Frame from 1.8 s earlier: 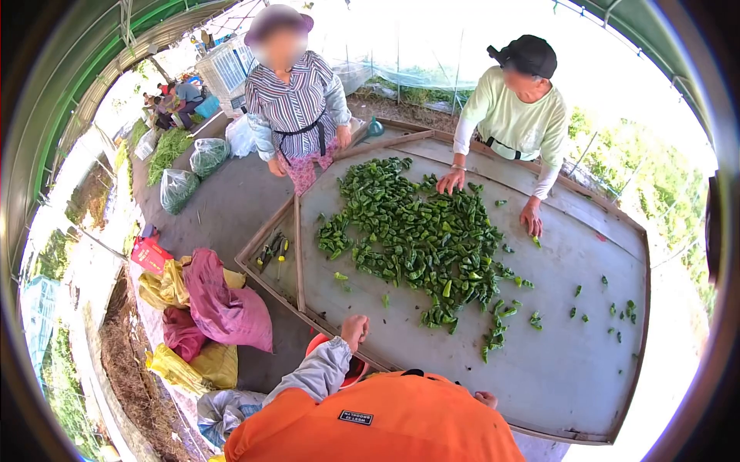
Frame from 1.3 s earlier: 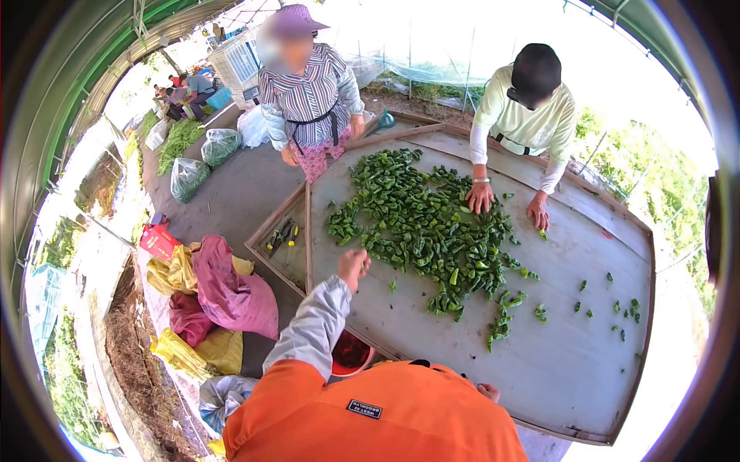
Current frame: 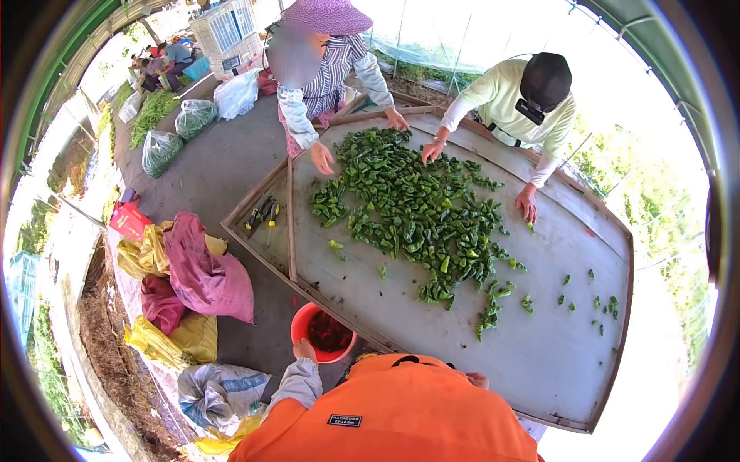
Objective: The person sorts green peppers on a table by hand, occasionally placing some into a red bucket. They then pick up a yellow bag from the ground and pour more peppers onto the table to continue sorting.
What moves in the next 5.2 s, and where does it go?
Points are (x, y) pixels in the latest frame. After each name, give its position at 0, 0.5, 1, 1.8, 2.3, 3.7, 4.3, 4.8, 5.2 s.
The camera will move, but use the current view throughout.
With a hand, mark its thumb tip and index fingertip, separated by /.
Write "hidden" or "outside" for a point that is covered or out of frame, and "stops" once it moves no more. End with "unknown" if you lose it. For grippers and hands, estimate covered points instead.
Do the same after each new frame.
left hand: (300, 337)/(303, 339) (311, 339)/(312, 337) (314, 332)/(311, 331) (301, 306)/(295, 300) (334, 281)/(329, 274) (440, 280)/(445, 278) (403, 252)/(404, 246) (429, 233)/(435, 223) (432, 225)/(431, 214)
right hand: (467, 378)/(467, 375) (466, 378)/(466, 375) (466, 377)/(466, 375) (500, 398)/(490, 406) (501, 396)/(492, 404) (469, 396)/(466, 398) (470, 398)/(466, 400) (462, 407)/(458, 407) (472, 398)/(466, 399)

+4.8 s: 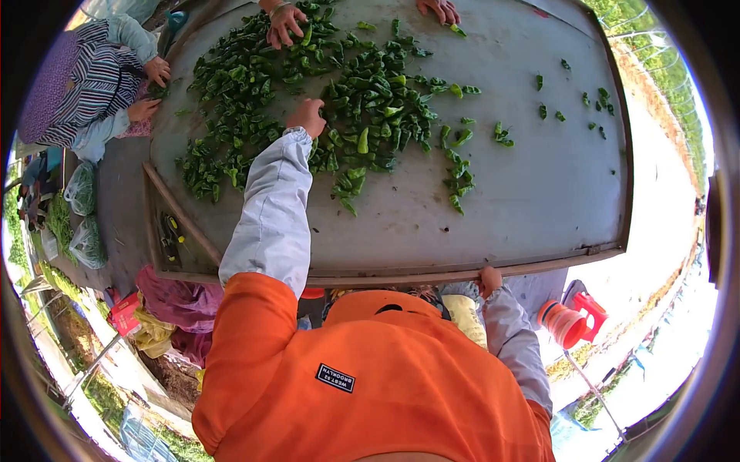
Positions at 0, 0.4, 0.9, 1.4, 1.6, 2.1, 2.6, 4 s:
dark green pepper: hidden (294, 129) (255, 183) (251, 284) (271, 327) (304, 396) (301, 397) hidden
left hand: (319, 120)/(320, 102) (301, 135)/(289, 120) (233, 199)/(253, 194) (268, 297)/(234, 284) (286, 336)/(252, 329) (315, 395)/(294, 396) (307, 398)/(294, 394) (366, 190)/(365, 162)
right hand: (480, 274)/(477, 276) (484, 271)/(479, 275) (480, 276)/(481, 277) (477, 267)/(479, 271) (483, 262)/(475, 270) (482, 299)/(481, 299) (485, 296)/(483, 293) (478, 269)/(477, 277)

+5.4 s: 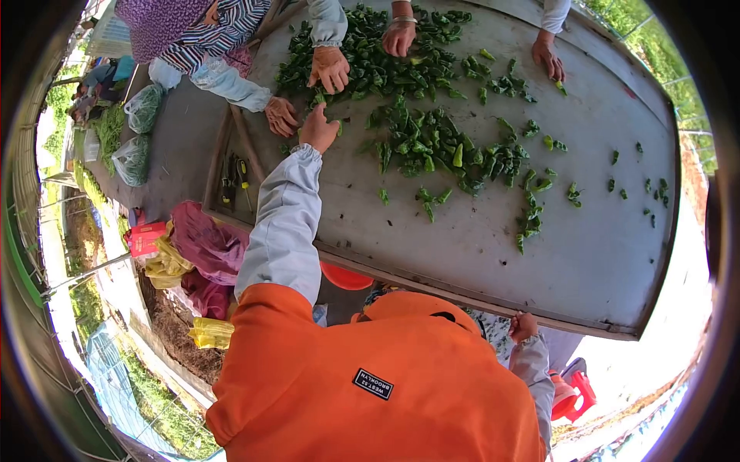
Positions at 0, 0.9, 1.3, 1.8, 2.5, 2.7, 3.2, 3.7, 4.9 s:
left hand: (337, 121)/(323, 105) (409, 177)/(410, 160) (401, 173)/(396, 161) (348, 120)/(345, 112) (464, 263)/(466, 257) (475, 332)/(487, 328) (486, 199)/(500, 186) (449, 169)/(454, 150) (431, 215)/(433, 201)

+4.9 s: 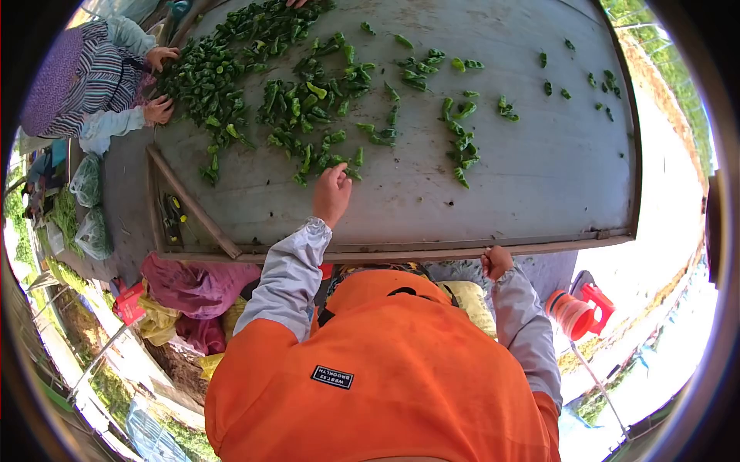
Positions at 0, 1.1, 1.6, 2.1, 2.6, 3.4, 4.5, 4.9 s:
small green pepper: hidden hidden (297, 171) (305, 159) (291, 149) hidden hidden hidden
stubby green pepper: hidden (383, 137) (383, 137) (383, 137) (383, 137) (371, 128) hidden hidden
left hand: (349, 181)/(345, 167) (315, 184)/(304, 177) (306, 173)/(299, 167) (304, 162)/(299, 153) (296, 155)/(287, 151) (367, 134)/(375, 126) (260, 204)/(263, 205) (287, 221)/(288, 220)
right hand: (487, 250)/(486, 255) (486, 251)/(485, 254) (486, 252)/(486, 254) (486, 251)/(487, 253) (487, 249)/(485, 253) (486, 248)/(485, 252) (485, 244)/(491, 247) (485, 235)/(484, 238)

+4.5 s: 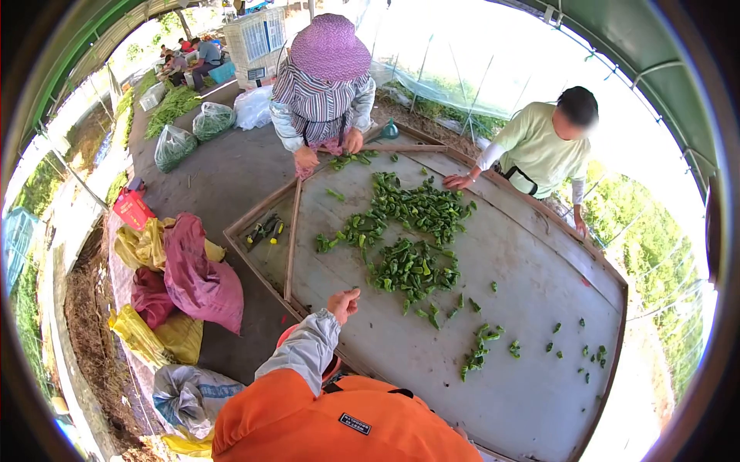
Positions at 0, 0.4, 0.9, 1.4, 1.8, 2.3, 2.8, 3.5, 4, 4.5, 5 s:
pointed green pepper: hidden hidden hidden hidden hidden hidden hidden (489, 350) (475, 340) (450, 334) (386, 335)
left hand: (358, 291)/(355, 293) (361, 314)/(360, 314) (343, 267)/(346, 272) (359, 278)/(362, 282) (371, 310)/(370, 312) (405, 317)/(405, 310) (455, 374)/(463, 370) (487, 348)/(489, 347) (471, 340)/(477, 331) (449, 339)/(446, 326) (389, 328)/(389, 327)
right hand: (443, 432)/(447, 436) (445, 428)/(444, 430) (447, 429)/(443, 432) (443, 430)/(446, 435) (445, 427)/(446, 434) (449, 426)/(443, 428) (447, 427)/(443, 427) (418, 434)/(420, 434) (434, 431)/(432, 431) (449, 428)/(444, 431) (450, 427)/(445, 430)

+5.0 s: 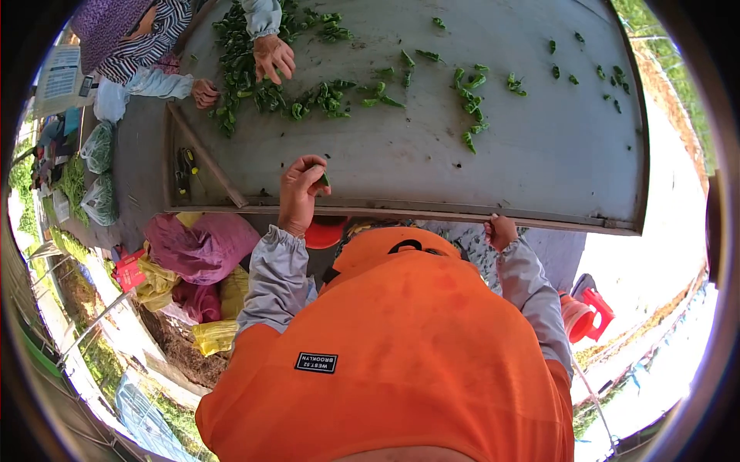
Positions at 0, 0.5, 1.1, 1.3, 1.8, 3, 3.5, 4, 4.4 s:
yellow woven bag: (483, 282) (483, 282) (483, 282) (483, 282) (483, 282) (483, 282) (483, 282) (483, 282) (449, 385)
left hand: (319, 168)/(320, 166) (304, 231)/(296, 225) (364, 292)/(363, 288) (369, 313)/(369, 309) (339, 316)/(338, 312) (472, 287)/(471, 283) (458, 318)/(457, 312) (480, 367)/(480, 365) (454, 378)/(458, 384)
right hand: (492, 213)/(489, 220) (494, 215)/(491, 218) (492, 214)/(489, 224) (492, 214)/(489, 224) (493, 210)/(487, 219) (363, 246)/(362, 236) (368, 222)/(364, 214) (368, 284)/(367, 276) (379, 298)/(380, 293)

